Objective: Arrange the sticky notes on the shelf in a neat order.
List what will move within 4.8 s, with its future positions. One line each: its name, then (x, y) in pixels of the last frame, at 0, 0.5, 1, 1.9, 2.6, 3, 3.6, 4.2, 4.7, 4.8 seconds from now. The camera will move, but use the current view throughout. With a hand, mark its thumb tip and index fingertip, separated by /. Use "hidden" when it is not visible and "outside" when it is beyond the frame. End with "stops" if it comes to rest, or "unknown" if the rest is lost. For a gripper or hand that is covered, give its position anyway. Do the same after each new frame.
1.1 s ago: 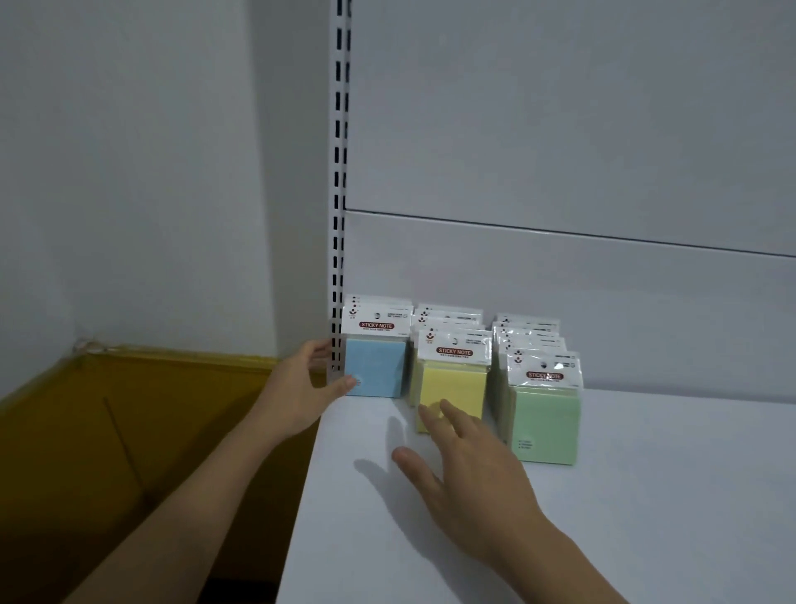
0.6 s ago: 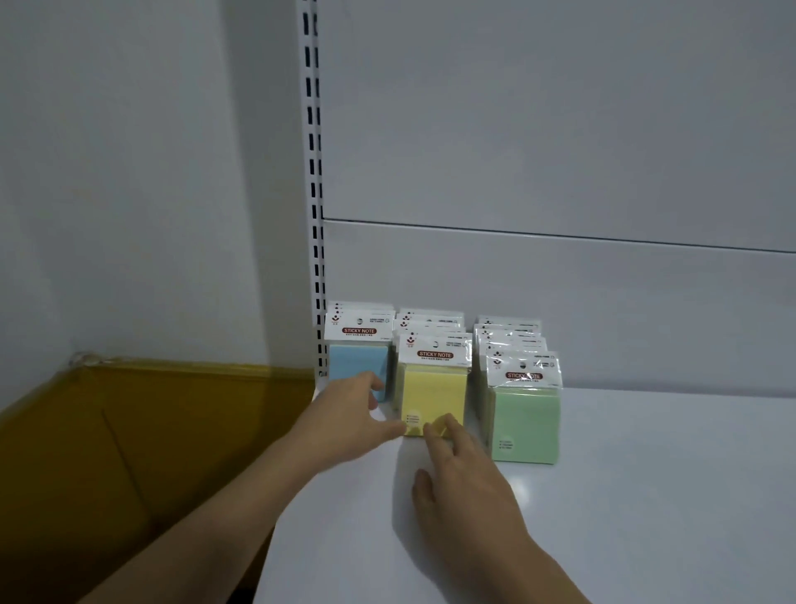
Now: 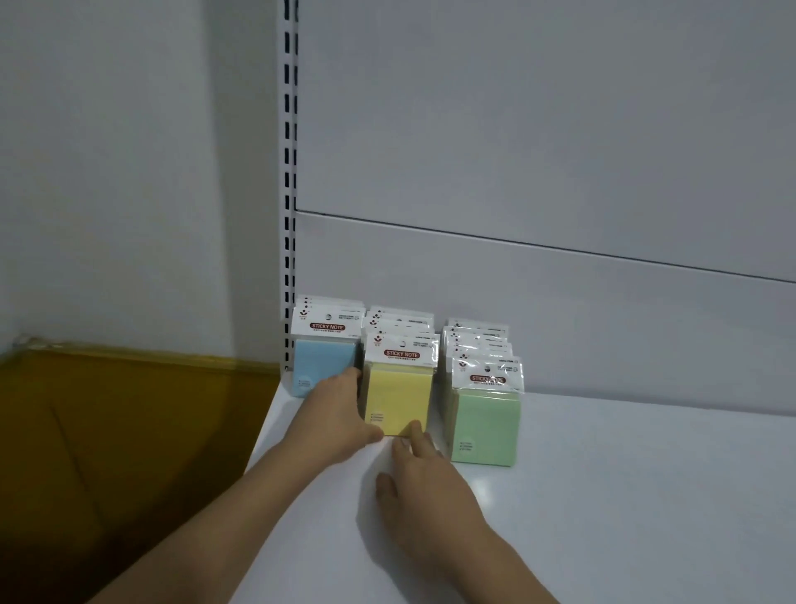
left hand: (387, 431)/(370, 384) (385, 411)/(368, 384) (388, 403)/(368, 384) (489, 453)/(456, 407) (477, 432)/(445, 406) (465, 425)/(437, 402) (388, 401)/(365, 364) (388, 397)/(375, 368) (381, 392)/(374, 361) (382, 391)/(375, 360)
right hand: (382, 469)/(391, 436) (384, 453)/(396, 421) (435, 443)/(432, 386) (531, 368)/(494, 380) (502, 429)/(489, 366) (502, 436)/(498, 372) (407, 455)/(418, 385) (381, 438)/(380, 405) (371, 428)/(386, 396) (377, 427)/(395, 392)

